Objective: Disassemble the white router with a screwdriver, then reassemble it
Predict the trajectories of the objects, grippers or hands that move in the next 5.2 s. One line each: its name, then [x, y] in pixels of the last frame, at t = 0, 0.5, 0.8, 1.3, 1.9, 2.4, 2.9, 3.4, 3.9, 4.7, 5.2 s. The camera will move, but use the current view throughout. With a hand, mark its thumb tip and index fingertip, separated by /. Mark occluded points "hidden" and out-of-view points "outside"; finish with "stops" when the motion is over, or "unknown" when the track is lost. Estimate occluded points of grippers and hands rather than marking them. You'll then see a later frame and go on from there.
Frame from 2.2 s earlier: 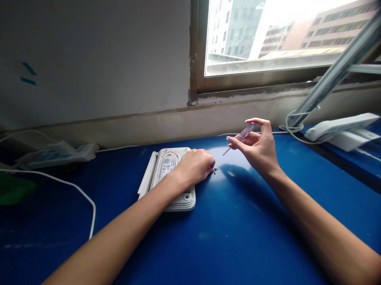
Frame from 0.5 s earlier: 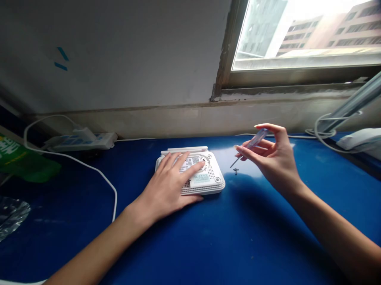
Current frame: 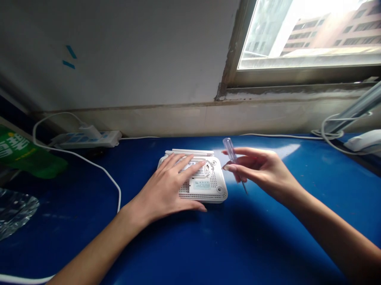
white router body with circuit board: [192, 179] [192, 179] [192, 179] [192, 179] [192, 179] [192, 179] [192, 179] [192, 179] [192, 177] [190, 180] [192, 189]
white perforated router cover: [192, 177] [192, 177] [192, 177] [192, 177] [192, 177] [192, 177] [192, 177] [192, 177] [192, 175] [190, 179] [191, 187]
clear-handled screwdriver: [232, 154] [212, 183] [192, 169] [200, 173] [213, 180] [254, 164] [255, 169] [260, 177] [255, 181] [254, 173] [256, 179]
metal screwdriver shaft: [244, 186] [233, 187] [241, 158] [239, 156] [236, 154] [230, 162] [231, 171] [235, 182] [235, 183] [230, 173] [229, 179]
left hand: [204, 205]/[205, 162] [197, 178]/[204, 175] [190, 171]/[195, 165] [198, 177]/[202, 170] [215, 196]/[211, 171] [202, 204]/[199, 162] [200, 202]/[199, 161] [201, 202]/[198, 162] [196, 203]/[198, 160] [188, 205]/[197, 161] [180, 212]/[199, 169]
right hand: [226, 170]/[223, 155] [219, 194]/[216, 185] [234, 158]/[232, 161] [235, 153]/[230, 155] [222, 166]/[212, 161] [240, 166]/[236, 164] [240, 171]/[237, 172] [245, 185]/[242, 185] [241, 186]/[238, 188] [239, 176]/[234, 177] [239, 183]/[232, 183]

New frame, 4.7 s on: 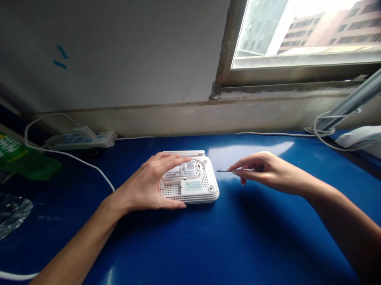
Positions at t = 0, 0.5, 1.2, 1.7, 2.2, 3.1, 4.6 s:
white router body with circuit board: [184, 179] [186, 187] [189, 192] [187, 183] [184, 173] [183, 176] [186, 173]
white perforated router cover: [184, 177] [186, 186] [189, 190] [187, 181] [184, 171] [184, 174] [187, 171]
clear-handled screwdriver: [247, 170] [248, 176] [251, 182] [243, 173] [240, 173] [235, 186] [233, 182]
metal screwdriver shaft: [224, 171] [223, 177] [227, 182] [222, 169] [218, 169] [211, 182] [212, 173]
left hand: [182, 204]/[191, 160] [174, 211]/[193, 168] [179, 216]/[198, 169] [182, 208]/[192, 158] [190, 193]/[190, 152] [187, 225]/[191, 165] [194, 203]/[191, 154]
right hand: [232, 174]/[228, 175] [232, 180]/[226, 181] [233, 186]/[229, 188] [230, 174]/[228, 177] [223, 171]/[219, 175] [221, 185]/[215, 185] [217, 179]/[216, 184]

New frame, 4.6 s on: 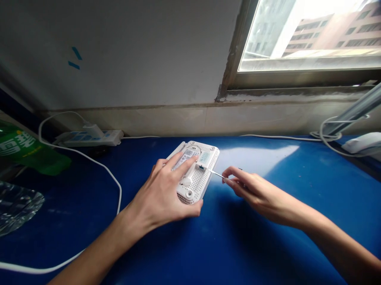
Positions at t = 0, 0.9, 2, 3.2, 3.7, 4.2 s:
white perforated router cover: [193, 171] [193, 168] [193, 176] [196, 163] [164, 143] [150, 128]
clear-handled screwdriver: [238, 183] [236, 199] [240, 175] [236, 186] stops
metal screwdriver shaft: [217, 174] [212, 193] [226, 163] hidden hidden hidden
blue fiber connector with thin cable: hidden hidden hidden hidden [188, 144] [176, 131]
left hand: [199, 202]/[196, 155] [206, 201]/[195, 156] [173, 200]/[191, 162] [169, 156]/[174, 153] [153, 137]/[148, 129] [137, 133]/[127, 123]
right hand: [223, 180]/[221, 184] [220, 197]/[221, 211] [227, 174]/[230, 170] [228, 172]/[220, 153] [221, 179]/[214, 159] [218, 180]/[210, 167]

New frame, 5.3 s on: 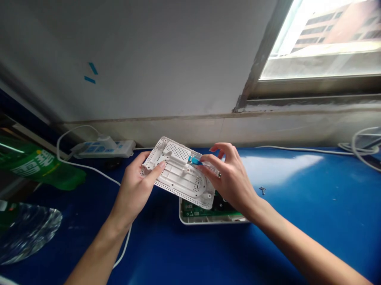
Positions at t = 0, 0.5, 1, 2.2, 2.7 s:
white perforated router cover: [180, 172] [180, 173] [180, 174] [164, 150] [217, 171]
blue fiber connector with thin cable: [198, 162] [199, 164] [200, 164] [222, 173] hidden
left hand: [167, 159]/[163, 154] [170, 159]/[165, 155] [169, 160]/[165, 155] [152, 150]/[143, 141] [196, 166]/[185, 154]
right hand: [201, 165]/[201, 161] [201, 167]/[200, 170] [202, 168]/[202, 171] [223, 174]/[227, 179] [264, 164]/[246, 153]

